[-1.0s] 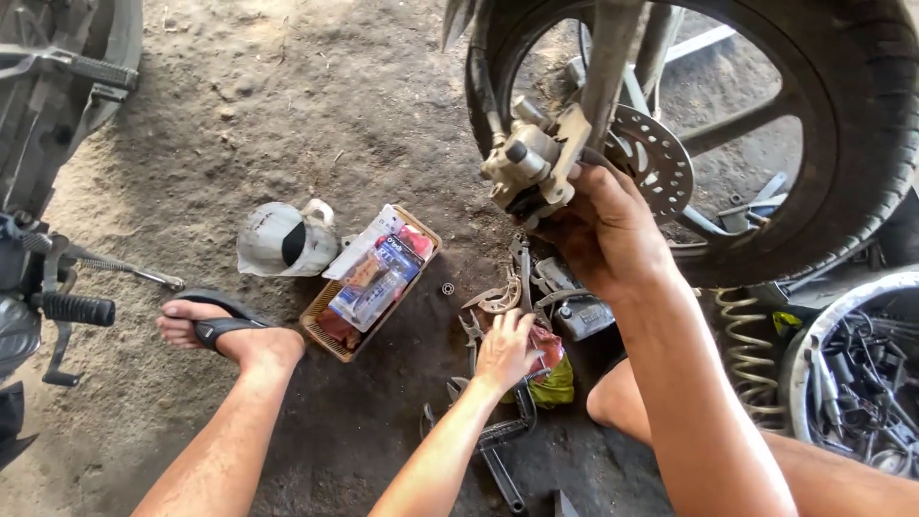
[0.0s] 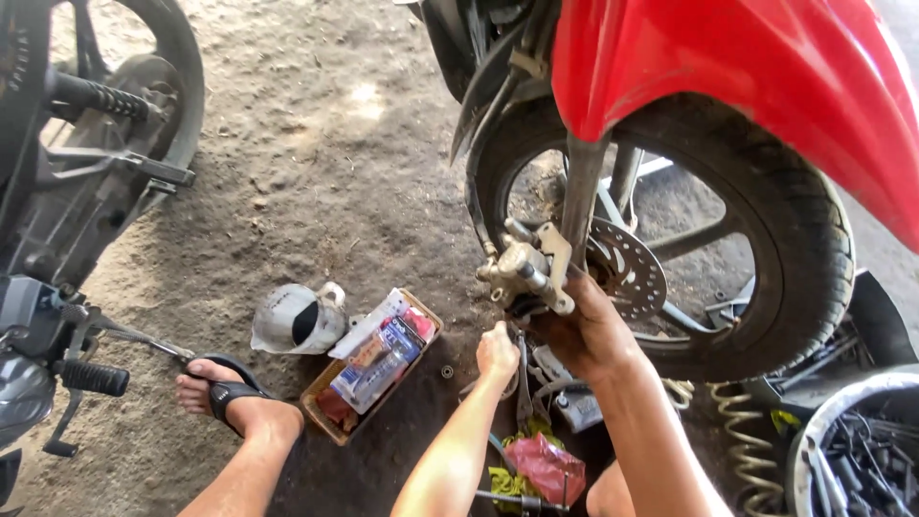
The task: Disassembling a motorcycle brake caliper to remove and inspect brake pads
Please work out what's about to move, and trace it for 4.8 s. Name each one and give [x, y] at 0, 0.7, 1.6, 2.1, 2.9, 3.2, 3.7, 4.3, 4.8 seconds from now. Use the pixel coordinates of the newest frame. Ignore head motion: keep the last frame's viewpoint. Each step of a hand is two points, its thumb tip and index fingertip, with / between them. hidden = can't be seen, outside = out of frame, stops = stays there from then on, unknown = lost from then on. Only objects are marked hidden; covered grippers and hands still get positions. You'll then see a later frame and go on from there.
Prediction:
silver brake caliper: [527, 271] [552, 285] [550, 288] [555, 288] [556, 298] [568, 300] [574, 301] stops
left hand: [506, 347]/[504, 333] [511, 294]/[486, 283] [544, 333]/[494, 290] [520, 313]/[500, 294] [513, 331]/[502, 281] [519, 305]/[521, 290] [528, 308]/[517, 316] [537, 305]/[522, 320] [540, 309]/[513, 322]
right hand: [552, 277]/[538, 264] [577, 290]/[561, 276] [572, 290]/[551, 268] [588, 292]/[559, 277] [578, 310]/[553, 273] [590, 311]/[572, 288] [599, 321]/[588, 299] [594, 315]/[577, 286] [596, 310]/[576, 275]

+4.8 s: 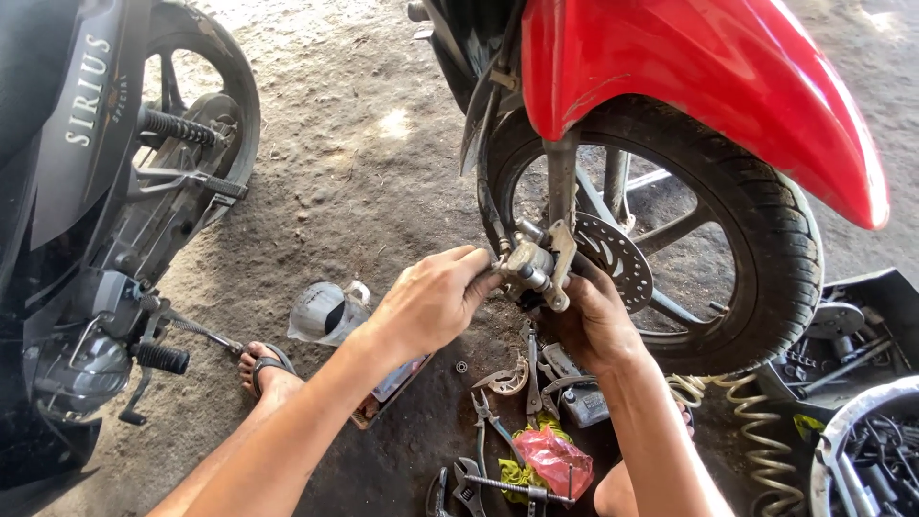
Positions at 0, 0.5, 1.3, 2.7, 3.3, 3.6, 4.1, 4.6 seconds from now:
silver brake caliper: [533, 267] [535, 266] [507, 257] [505, 259] [529, 257] stops
left hand: [498, 276]/[483, 291] [497, 276]/[490, 291] [503, 299]/[466, 246] [458, 264]/[465, 241] [480, 258]/[493, 263] [484, 273]/[497, 263] [501, 260]/[487, 302] [499, 261]/[491, 280]
right hand: [549, 278]/[538, 252] [552, 274]/[541, 258] [540, 263]/[513, 264] [528, 264]/[515, 264] [553, 269]/[538, 268] stops

